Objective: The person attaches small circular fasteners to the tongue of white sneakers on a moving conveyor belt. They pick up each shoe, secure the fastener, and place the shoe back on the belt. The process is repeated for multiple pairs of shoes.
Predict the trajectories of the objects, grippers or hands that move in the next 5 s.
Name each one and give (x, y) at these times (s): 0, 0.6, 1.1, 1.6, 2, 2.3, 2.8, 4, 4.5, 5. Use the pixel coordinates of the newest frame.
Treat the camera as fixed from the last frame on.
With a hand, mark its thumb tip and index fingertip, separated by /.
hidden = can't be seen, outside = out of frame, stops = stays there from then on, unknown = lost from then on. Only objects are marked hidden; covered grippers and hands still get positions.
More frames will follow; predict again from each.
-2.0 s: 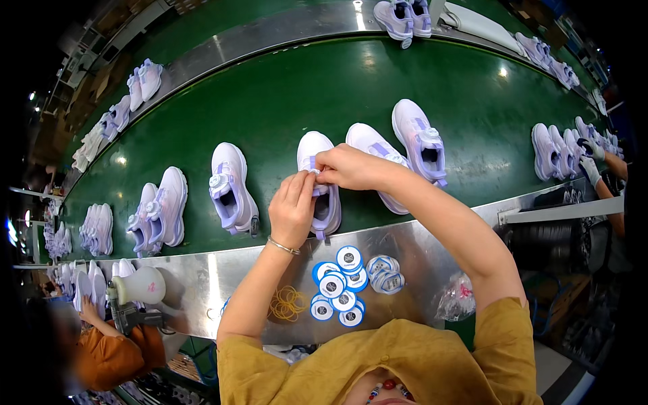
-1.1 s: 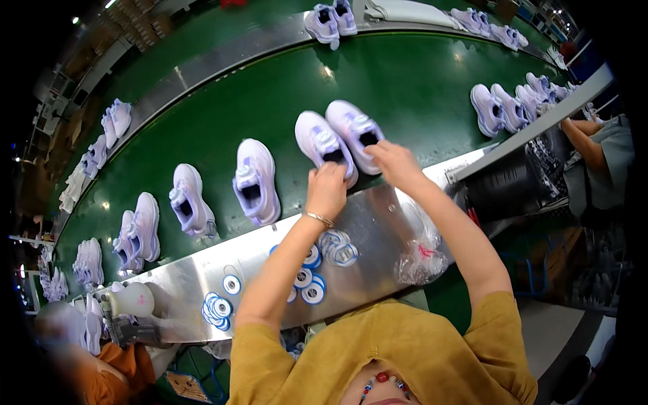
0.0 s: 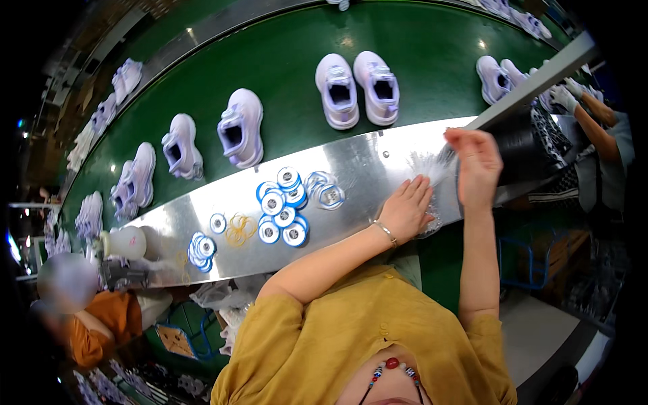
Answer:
clear plastic loop fastener: (449, 144) (380, 184) (377, 185) (370, 185) (362, 181) (363, 187) (337, 220) (341, 200) (350, 182) (353, 173)
round grey tag: hidden hidden (347, 182) (351, 185) (357, 187) (359, 192) (336, 224) hidden hidden hidden
round blue and white tag: hidden hidden hidden hidden hidden hidden (298, 220) (296, 199) (338, 179) (349, 177)
left hand: (429, 217)/(431, 188) (306, 203)/(303, 194) (351, 189)/(341, 180) (349, 180)/(345, 180) (355, 184)/(352, 184) (357, 192)/(357, 192) (336, 225)/(334, 226) (298, 196)/(295, 194) (337, 177)/(338, 176) (345, 171)/(349, 170)
right hand: (463, 135)/(458, 130) (381, 183)/(381, 185) (380, 186)/(380, 187) (375, 189)/(376, 189) (368, 184)/(371, 183) (372, 191)/(372, 190) (343, 228)/(340, 221) (347, 205)/(348, 201) (355, 181)/(356, 179) (358, 177)/(362, 177)

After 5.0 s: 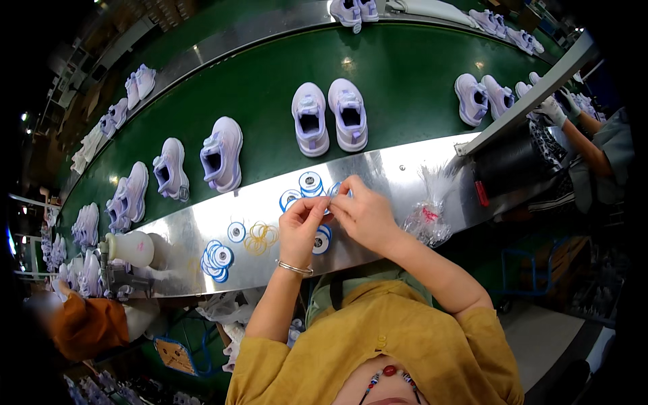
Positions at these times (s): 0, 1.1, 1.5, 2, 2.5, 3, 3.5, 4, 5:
clear plastic loop fastener: (329, 204) (320, 155) (311, 152) (312, 140) (305, 142) (295, 142) (292, 149) hidden hidden
round grey tag: hidden hidden hidden hidden (307, 156) (302, 159) (295, 163) (300, 161) (300, 161)
left hand: (321, 201)/(325, 201) (307, 150)/(308, 152) (301, 152)/(302, 152) (311, 146)/(312, 146) (297, 145)/(300, 145) (295, 153)/(294, 133) (292, 154)/(288, 131) (276, 167)/(275, 162) (461, 217)/(464, 192)
right hand: (333, 208)/(338, 207) (336, 162)/(338, 160) (321, 154)/(319, 149) (316, 134)/(313, 134) (310, 138)/(311, 138) (300, 142)/(301, 143) (296, 150)/(298, 150) (426, 156)/(427, 155) (488, 134)/(485, 138)

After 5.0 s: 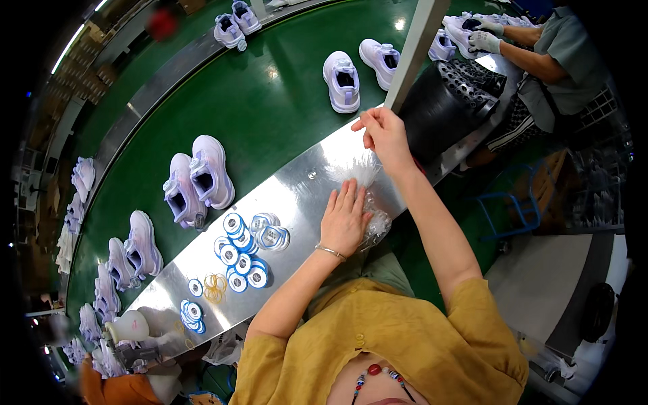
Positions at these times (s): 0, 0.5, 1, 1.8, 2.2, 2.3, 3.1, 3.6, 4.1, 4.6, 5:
clear plastic loop fastener: (361, 132) (378, 170) (311, 212) (295, 224) (296, 241) (297, 248) (304, 230) (291, 223) (271, 223) (310, 185) (334, 121)
round grey tag: hidden hidden (283, 229) (286, 235) (294, 250) (294, 255) (303, 238) (307, 222) (312, 203) (316, 184) (324, 162)
round blue and white tag: hidden hidden hidden (242, 219) (242, 219) (242, 219) (258, 208) (249, 221) (262, 227) (314, 185) hidden
left hand: (369, 213)/(362, 187) (317, 222)/(313, 210) (285, 230)/(276, 219) (290, 231)/(293, 233) (299, 246)/(299, 247) (295, 250)/(295, 252) (262, 206)/(250, 201) (248, 218)/(245, 218) (268, 226)/(266, 225) (306, 183)/(306, 188) (318, 118)/(318, 119)
right hand: (360, 115)/(360, 120) (385, 163)/(376, 150) (315, 216)/(317, 214) (300, 226)/(301, 223) (302, 248)/(302, 242) (304, 255)/(305, 250) (305, 230)/(311, 227) (293, 224)/(299, 223) (273, 224)/(279, 222) (316, 191)/(319, 188) (349, 124)/(354, 125)

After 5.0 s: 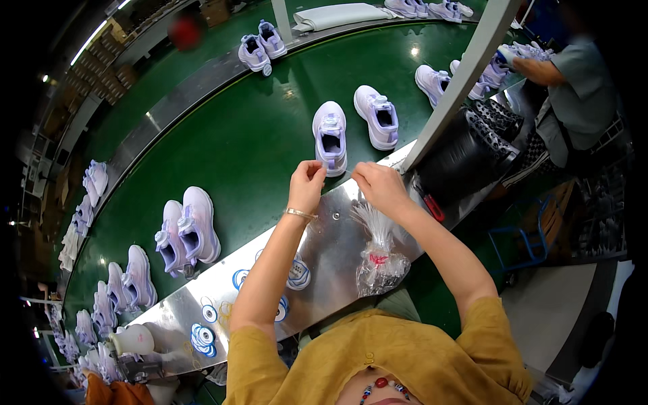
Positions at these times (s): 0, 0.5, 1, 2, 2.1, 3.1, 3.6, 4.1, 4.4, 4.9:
white and lilac sneaker: (330, 138) (330, 138) (330, 138) (330, 138) (330, 138) (318, 144) (247, 179) stops
white and lilac sneaker: (376, 117) (376, 117) (376, 117) (376, 117) (376, 117) (361, 130) (275, 168) stops
white and lilac sneaker: (254, 55) (254, 55) (254, 55) (254, 55) (254, 55) (254, 55) (254, 55) (254, 55) (278, 54) (302, 81)
white and lilac sneaker: (271, 40) (271, 40) (271, 40) (271, 40) (271, 40) (271, 40) (271, 40) (271, 40) (296, 38) (315, 61)
clear plastic loop fastener: (339, 170) (333, 168) (338, 150) (326, 163) (326, 163) hidden hidden hidden hidden hidden
round grey tag: (324, 221) (335, 193) (345, 168) (340, 174) (339, 174) (284, 194) (260, 204) stops
left hand: (324, 166)/(324, 166) (327, 167)/(329, 168) (338, 155)/(341, 158) (325, 169)/(325, 148) (325, 170)/(325, 148) (325, 170)/(330, 149) (275, 212)/(262, 178) (259, 301)/(254, 287) (265, 308)/(261, 293) (255, 287)/(251, 272)
right hand: (354, 176)/(360, 176) (341, 173)/(342, 171) (341, 145)/(341, 144) (331, 162)/(332, 162) (331, 163)/(332, 163) (362, 157)/(365, 151) (315, 149)/(300, 137) (297, 65)/(279, 51) (290, 66)/(287, 51) (306, 66)/(317, 74)

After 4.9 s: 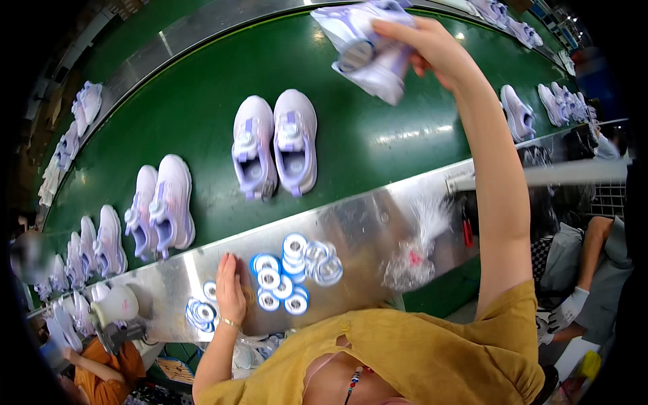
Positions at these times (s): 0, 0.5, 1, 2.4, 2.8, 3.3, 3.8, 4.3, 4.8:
white and lilac sneaker: (359, 46) (359, 285) (348, 323) (360, 274) (372, 252) (382, 248) (382, 257) (374, 254) (376, 252)
white and lilac sneaker: (385, 25) (407, 243) (394, 240) (413, 209) stops
left hand: (234, 276)/(232, 258) (218, 252)/(216, 235) (176, 263)/(182, 252) (199, 278)/(191, 273) (292, 271)/(283, 261) (338, 248)/(338, 240) (375, 266)/(372, 247) (365, 269)/(386, 258) (367, 275)/(385, 260)
right hand: (375, 29)/(383, 45) (389, 290)/(400, 276) (366, 307)/(369, 290) (306, 296)/(305, 291) (397, 283)/(398, 274) (385, 288)/(390, 277) (407, 278)/(414, 264) (389, 271)/(394, 259) (387, 278)/(392, 260)

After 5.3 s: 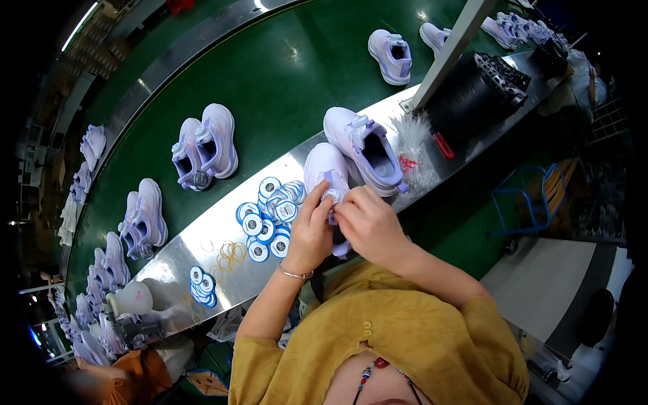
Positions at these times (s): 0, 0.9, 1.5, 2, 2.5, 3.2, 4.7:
white and lilac sneaker: (328, 190) (332, 192) (331, 188) (334, 188) (333, 186) (337, 181) (346, 173)
left hand: (323, 216)/(331, 196) (326, 207)/(326, 189) (323, 216)/(308, 178) (320, 206)/(316, 184) (343, 216)/(338, 211) (340, 191)/(334, 180) (352, 193)/(350, 173)
right hand: (343, 216)/(341, 207) (345, 228)/(341, 211) (331, 199)/(328, 182) (342, 205)/(337, 185) (343, 205)/(335, 184) (342, 219)/(338, 204) (354, 213)/(348, 205)

